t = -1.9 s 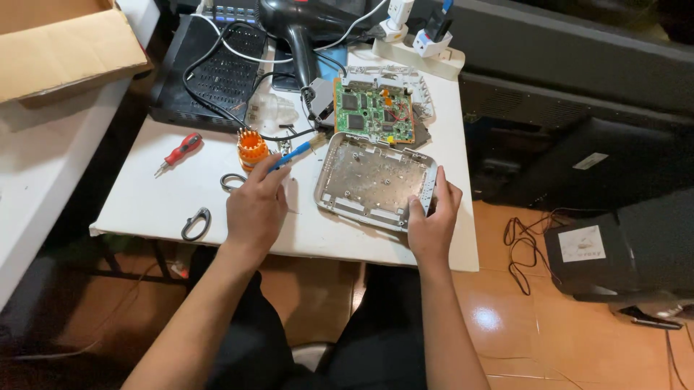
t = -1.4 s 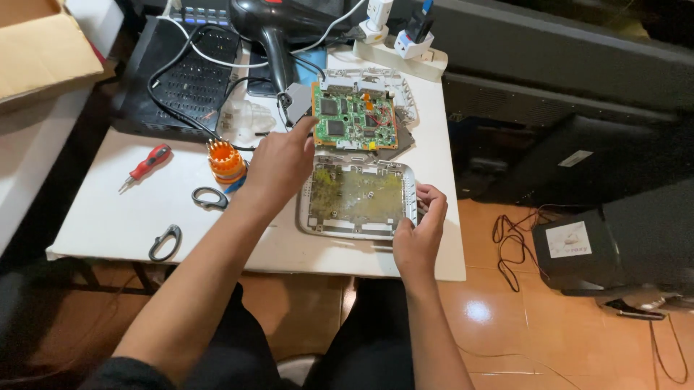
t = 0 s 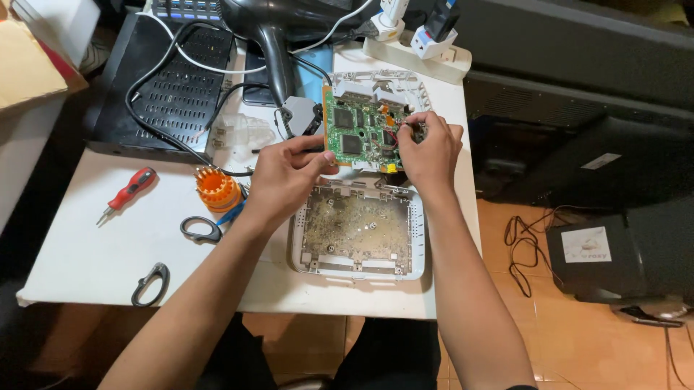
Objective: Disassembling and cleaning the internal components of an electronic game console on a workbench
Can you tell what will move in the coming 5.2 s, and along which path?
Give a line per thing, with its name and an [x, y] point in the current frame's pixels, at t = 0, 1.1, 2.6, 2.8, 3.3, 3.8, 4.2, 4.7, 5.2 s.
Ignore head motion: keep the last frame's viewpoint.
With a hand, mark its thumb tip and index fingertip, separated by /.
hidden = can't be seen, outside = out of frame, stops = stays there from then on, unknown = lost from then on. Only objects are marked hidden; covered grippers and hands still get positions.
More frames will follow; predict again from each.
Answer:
green console circuit board: [368, 130] [371, 132] [386, 174] [377, 171] [385, 196] [381, 184] [362, 223] [361, 225] [357, 231]
left hand: [333, 157]/[330, 140] [310, 138]/[311, 117] [344, 186]/[349, 147] [339, 171]/[340, 137] [345, 190]/[357, 151] [338, 158]/[327, 133] [320, 209]/[313, 181] [313, 208]/[316, 190] [310, 221]/[311, 199]
right hand: [403, 131]/[408, 128] [443, 116]/[440, 112] [381, 229]/[374, 240] [381, 243]/[384, 234] [425, 236]/[430, 252] [432, 227]/[432, 212] [407, 263]/[410, 250] [405, 264]/[413, 234] [404, 267]/[404, 254]

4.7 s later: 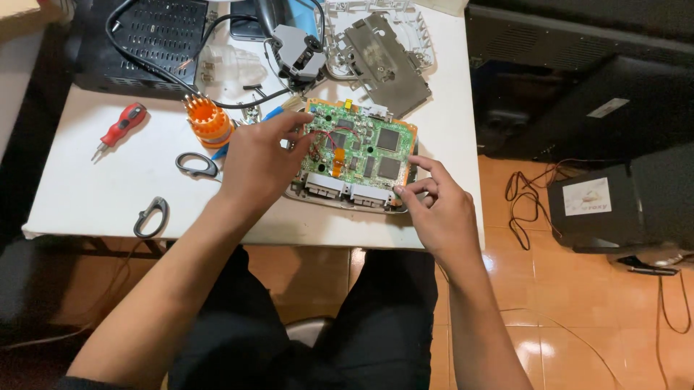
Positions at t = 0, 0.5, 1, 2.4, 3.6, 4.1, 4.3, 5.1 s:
green console circuit board: [355, 152] [351, 157] [348, 160] [344, 159] [337, 175] [337, 176] [338, 174] [346, 170]
left hand: [307, 138]/[309, 119] [303, 151]/[303, 128] [312, 152]/[303, 120] [305, 152]/[306, 145] [323, 184]/[310, 172] [337, 226]/[325, 182] [336, 226]/[328, 176] [306, 183]/[303, 161]
right hand: [401, 192]/[408, 162] [400, 195]/[399, 182] [399, 192]/[398, 173] [374, 215]/[381, 188] [359, 218]/[375, 196] [351, 227]/[358, 197] [350, 227]/[358, 198] [357, 221]/[366, 199]

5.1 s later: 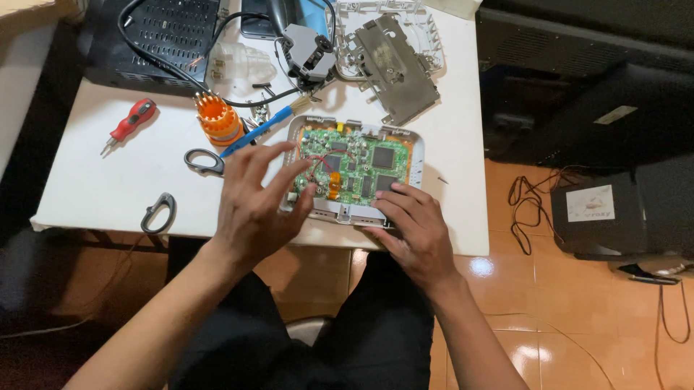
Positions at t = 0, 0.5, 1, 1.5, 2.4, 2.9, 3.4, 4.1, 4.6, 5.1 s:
blue-handled cleaning brush: [266, 126] [266, 126] [266, 126] [266, 126] [266, 126] [266, 126] [288, 120] [271, 113] [397, 176] [409, 167]
gray console bottom shell with metal lining: [354, 174] [359, 170] [373, 159] [373, 163] [371, 170] [420, 147] [407, 154] [385, 153] [387, 150] [386, 147]
green console circuit board: [352, 173] [359, 169] [372, 159] [372, 162] [370, 170] [418, 150] [404, 156] [383, 152] [385, 148] [386, 145]
left hand: [312, 186]/[310, 164] [320, 154]/[296, 104] [330, 132]/[331, 101] [353, 164]/[333, 110] [330, 133]/[321, 101] [259, 96]/[263, 87] [275, 137]/[280, 127] [275, 136]/[272, 96] [403, 177]/[413, 172] [417, 173]/[413, 180]
right hand: [362, 225]/[371, 203] [368, 224]/[378, 203] [393, 215]/[444, 176] [397, 180]/[429, 143] [410, 189]/[421, 149] [462, 178]/[458, 155] [465, 174]/[450, 152] [432, 173]/[441, 141] [429, 182]/[444, 148] [463, 166]/[450, 133]

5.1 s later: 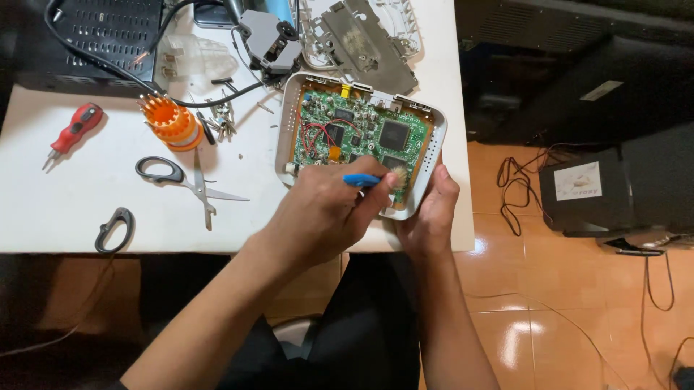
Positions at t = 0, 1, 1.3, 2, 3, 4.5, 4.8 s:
blue-handled cleaning brush: [371, 180] [373, 178] [370, 179] [368, 140] [367, 147] [352, 146] [341, 150]
left hand: [387, 179]/[384, 186] [385, 176]/[386, 180] [386, 170]/[390, 175] [390, 137]/[385, 141] [382, 145]/[383, 146] [364, 139]/[376, 137] [355, 141]/[362, 141]
right hand: [442, 163]/[428, 126] [434, 165]/[431, 125] [434, 168]/[429, 130] [434, 155]/[404, 124] [436, 155]/[404, 126] [387, 174]/[423, 129] [373, 166]/[447, 111]

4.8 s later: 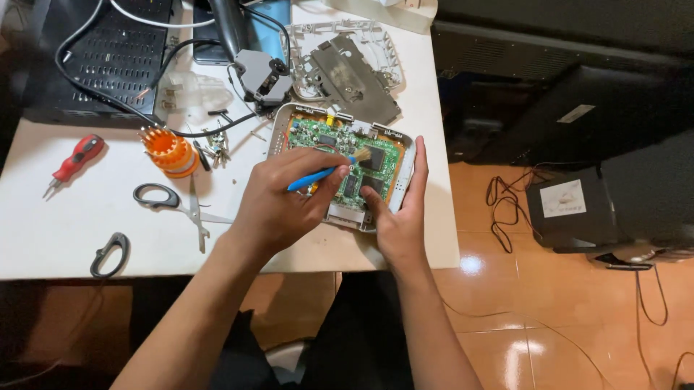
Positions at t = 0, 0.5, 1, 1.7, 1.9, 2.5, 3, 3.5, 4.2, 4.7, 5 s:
blue-handled cleaning brush: [327, 171] [326, 181] [317, 177] [274, 160] [271, 155] [271, 157] [335, 131] [328, 147] [332, 153] [347, 174] [361, 186]
gray console bottom shell with metal lining: [342, 167] [343, 164] [342, 166] [339, 167] [340, 167] [337, 170] [349, 167] [358, 160] [354, 159] [350, 162] [347, 163]
green console circuit board: [340, 168] [343, 164] [343, 167] [340, 168] [341, 167] [337, 170] [350, 168] [357, 160] [353, 159] [348, 162] [347, 162]
left hand: [340, 163]/[347, 163] [342, 176]/[349, 175] [331, 167]/[341, 168] [280, 144]/[299, 153] [276, 138]/[295, 152] [279, 143]/[296, 155] [352, 131]/[354, 131] [341, 139]/[349, 147] [345, 144]/[353, 148] [361, 166]/[366, 172] [373, 180]/[379, 186]
right hand: [359, 186]/[425, 135] [366, 180]/[435, 132] [370, 184]/[416, 136] [361, 189]/[377, 146] [363, 192]/[352, 165] [364, 190]/[411, 138] [382, 185]/[438, 138] [385, 180]/[437, 138] [380, 180]/[434, 138] [382, 181]/[432, 135] [378, 182]/[427, 138]

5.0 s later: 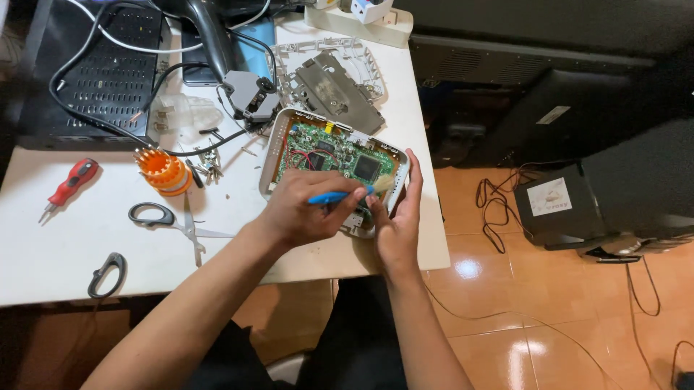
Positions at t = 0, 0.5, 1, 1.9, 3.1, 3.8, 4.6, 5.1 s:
blue-handled cleaning brush: [349, 194] [349, 201] [328, 199] [341, 204] [337, 225] [343, 211] [322, 218] [306, 205]
gray console bottom shell with metal lining: [335, 173] [332, 171] [331, 174] [319, 182] stops
green console circuit board: [335, 172] [332, 169] [330, 174] [319, 183] stops
left hand: [360, 188]/[366, 193] [361, 195]/[362, 198] [342, 190]/[347, 193] [354, 195]/[356, 198] [349, 222]/[353, 222] [353, 207]/[360, 205] [340, 199]/[325, 218] [322, 189]/[295, 209]
right hand: [366, 190]/[410, 146] [369, 194]/[409, 149] [368, 190]/[407, 141] [365, 199]/[395, 148] [367, 205]/[394, 148] [372, 195]/[394, 146] [382, 181]/[397, 147] [379, 183]/[397, 148]

